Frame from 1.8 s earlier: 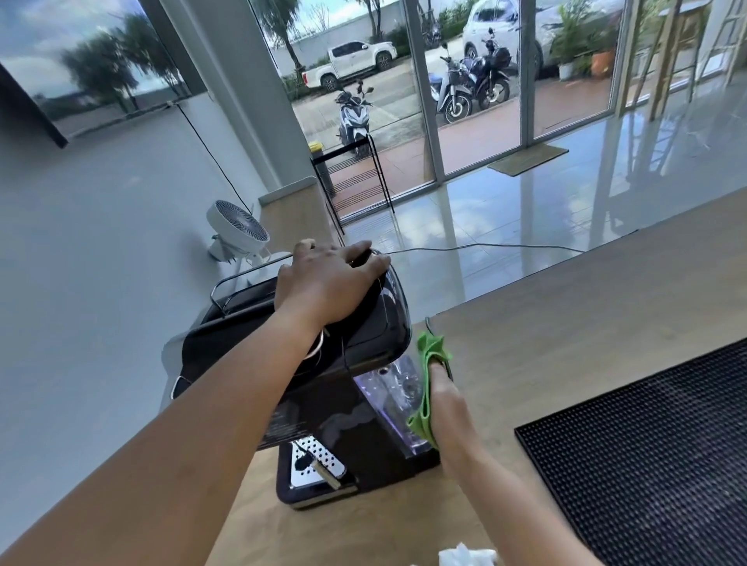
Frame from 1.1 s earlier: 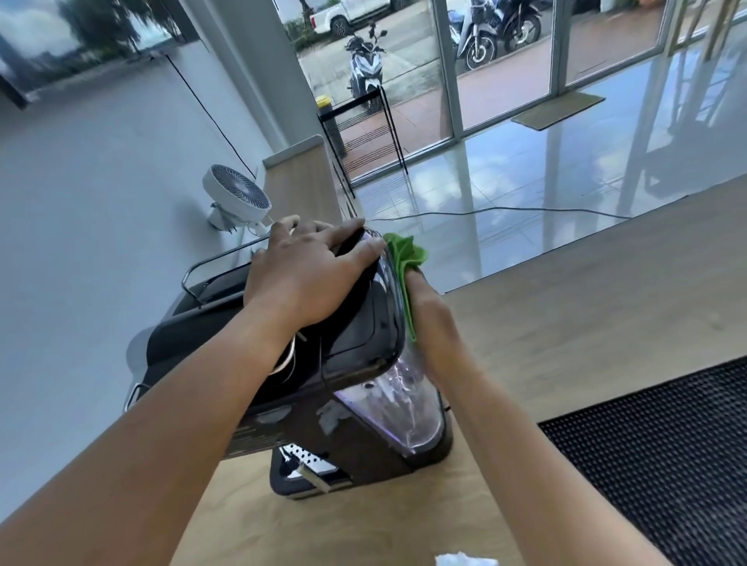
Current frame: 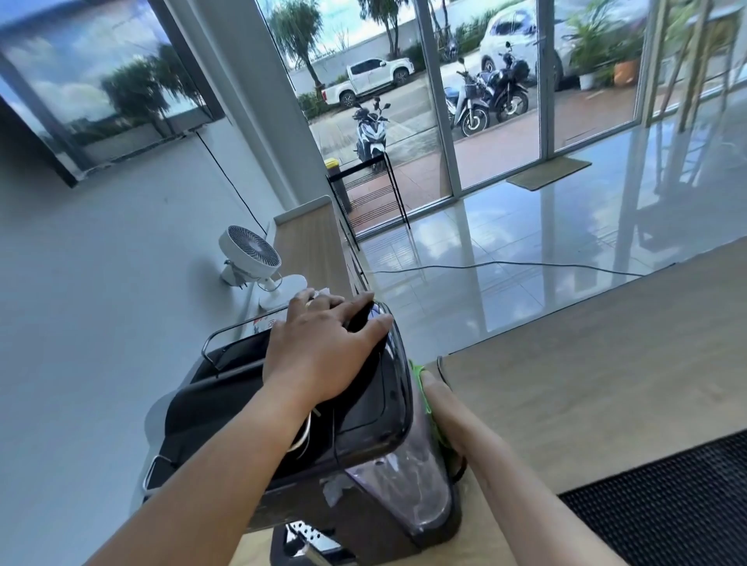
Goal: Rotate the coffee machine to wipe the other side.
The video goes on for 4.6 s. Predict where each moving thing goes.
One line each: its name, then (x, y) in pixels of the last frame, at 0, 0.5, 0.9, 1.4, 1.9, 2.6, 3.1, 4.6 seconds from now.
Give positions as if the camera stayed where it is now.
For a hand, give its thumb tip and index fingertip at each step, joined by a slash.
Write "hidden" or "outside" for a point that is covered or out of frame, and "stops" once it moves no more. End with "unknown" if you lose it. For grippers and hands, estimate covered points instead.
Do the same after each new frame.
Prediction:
black espresso machine: (321, 449) (322, 446) (322, 447) (320, 441) (321, 447) (322, 454) (323, 458) (307, 438)
green cloth: (420, 383) (433, 410) (429, 402) (424, 392) (430, 414) (435, 419) (455, 480) (344, 454)
left hand: (389, 312)/(373, 287) (390, 312)/(374, 287) (390, 313)/(374, 288) (387, 310)/(372, 286) (388, 312)/(371, 288) (389, 313)/(372, 290) (389, 313)/(374, 291) (295, 352)/(281, 328)
right hand: (412, 370)/(392, 397) (400, 354)/(384, 374) (402, 354)/(385, 373) (395, 352)/(383, 369) (426, 393)/(404, 419) (438, 422)/(415, 418) (455, 483)/(458, 454) (356, 500)/(316, 463)

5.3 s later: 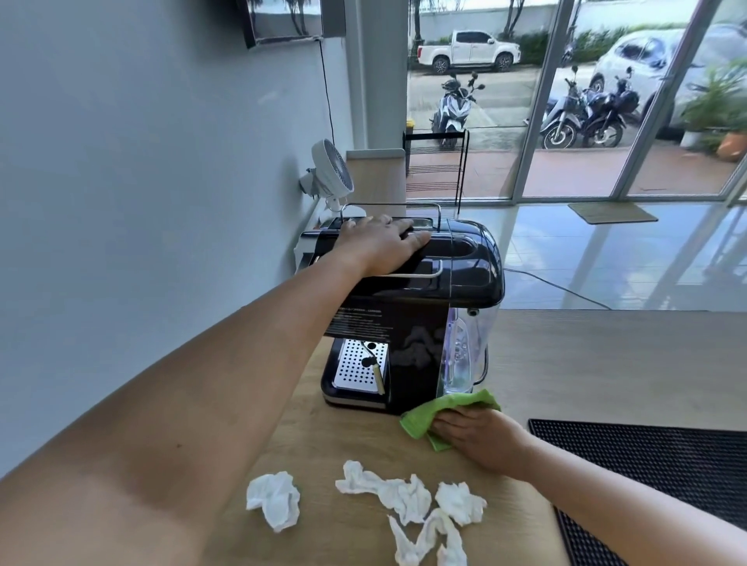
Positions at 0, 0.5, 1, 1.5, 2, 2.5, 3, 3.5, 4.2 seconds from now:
black espresso machine: (403, 315) (401, 317) (412, 313) (414, 313) (416, 311) (421, 305) (427, 303) (435, 301) (434, 300)
green cloth: (441, 412) (430, 412) (520, 336) (467, 353) (475, 346) (481, 343) (470, 316) (473, 286) (480, 319)
left hand: (425, 232)/(406, 218) (426, 232)/(407, 218) (470, 227)/(442, 210) (510, 243)/(488, 216) (508, 241)/(489, 217) (509, 243)/(492, 220) (503, 245)/(494, 219) stops
right hand: (493, 456)/(457, 434) (457, 442)/(420, 421) (543, 324)/(567, 297) (484, 345)/(496, 329) (496, 332)/(488, 314) (490, 333)/(475, 329) (473, 309)/(451, 317) (473, 272)/(454, 289) (463, 290)/(466, 303)

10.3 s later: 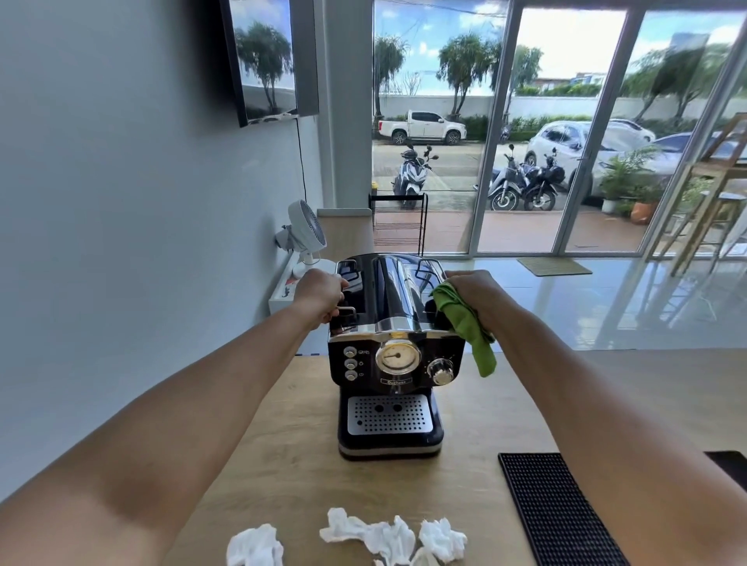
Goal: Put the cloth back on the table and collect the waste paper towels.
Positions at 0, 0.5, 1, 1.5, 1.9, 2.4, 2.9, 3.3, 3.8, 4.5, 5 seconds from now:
green cloth: (465, 324) (470, 334) (522, 361) (579, 398) (615, 426) (634, 448) (645, 562) outside outside outside outside
crumpled paper towel ball: (254, 547) (254, 547) (254, 547) (254, 547) (254, 547) (254, 547) (254, 547) (254, 547) (254, 547) (254, 547) (291, 539)
crumpled paper towel bunch: (438, 544) (438, 544) (438, 544) (438, 544) (438, 544) (438, 544) (438, 544) (438, 544) (438, 544) (438, 544) outside
left hand: (334, 283)/(349, 286) (333, 287)/(327, 265) (500, 356)/(482, 344) (529, 369)/(519, 373) (601, 370)/(610, 367) (565, 389)/(610, 366) (566, 501)/(608, 473) outside/(576, 559) (554, 564)/(574, 551) (358, 530)/(350, 490) (284, 552)/(291, 520)
right hand: (454, 292)/(441, 288) (438, 265)/(449, 304) (535, 332)/(534, 325) (642, 366)/(616, 338) (666, 422)/(637, 428) (706, 461)/(710, 456) (720, 554)/(682, 520) outside outside/(620, 556) outside/(455, 502) outside/(427, 560)

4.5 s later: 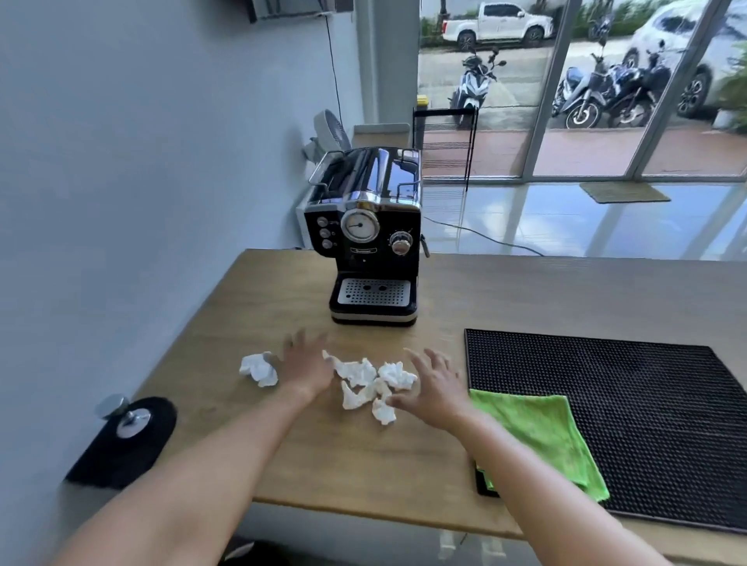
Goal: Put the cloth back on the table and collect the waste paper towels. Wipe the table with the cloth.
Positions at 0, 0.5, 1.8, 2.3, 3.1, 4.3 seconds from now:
crumpled paper towel ball: (258, 369) (282, 360) (64, 548) outside outside hidden
long twisted paper towel: (353, 370) (353, 370) (110, 515) outside outside hidden
crumpled paper towel bunch: (384, 390) (382, 418) (160, 515) outside outside outside
left hand: (328, 357)/(327, 334) (276, 367)/(285, 351) (95, 540)/(105, 536) outside outside (311, 393)/(319, 393)
right hand: (387, 397)/(406, 348) (390, 399)/(380, 385) (142, 506)/(134, 491) outside outside (365, 381)/(349, 379)

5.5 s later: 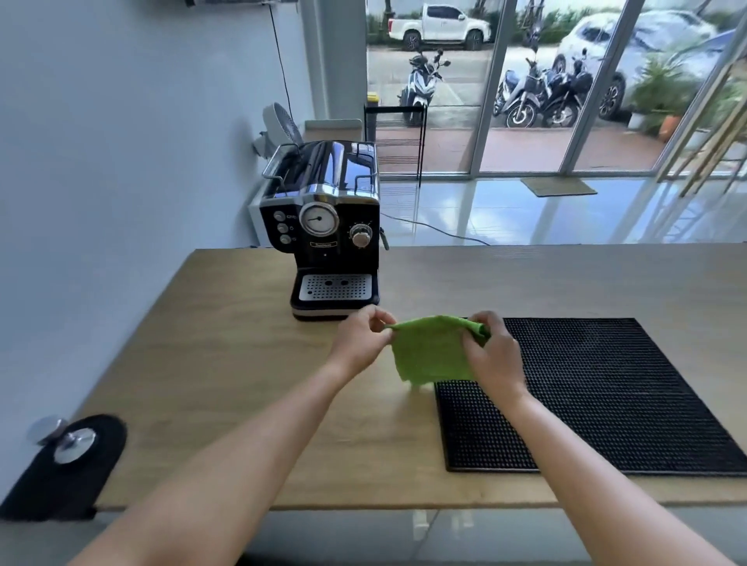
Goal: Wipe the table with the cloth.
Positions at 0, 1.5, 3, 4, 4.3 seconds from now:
green cloth: (434, 348) (239, 455) (372, 383) (203, 457) (260, 387)
left hand: (394, 336)/(393, 329) (179, 413)/(174, 388) (235, 402)/(227, 376) (153, 413)/(154, 388) (152, 411)/(149, 386)
right hand: (462, 333)/(466, 325) (214, 468)/(215, 430) (355, 373)/(373, 346) (181, 464)/(184, 425) (248, 383)/(255, 354)

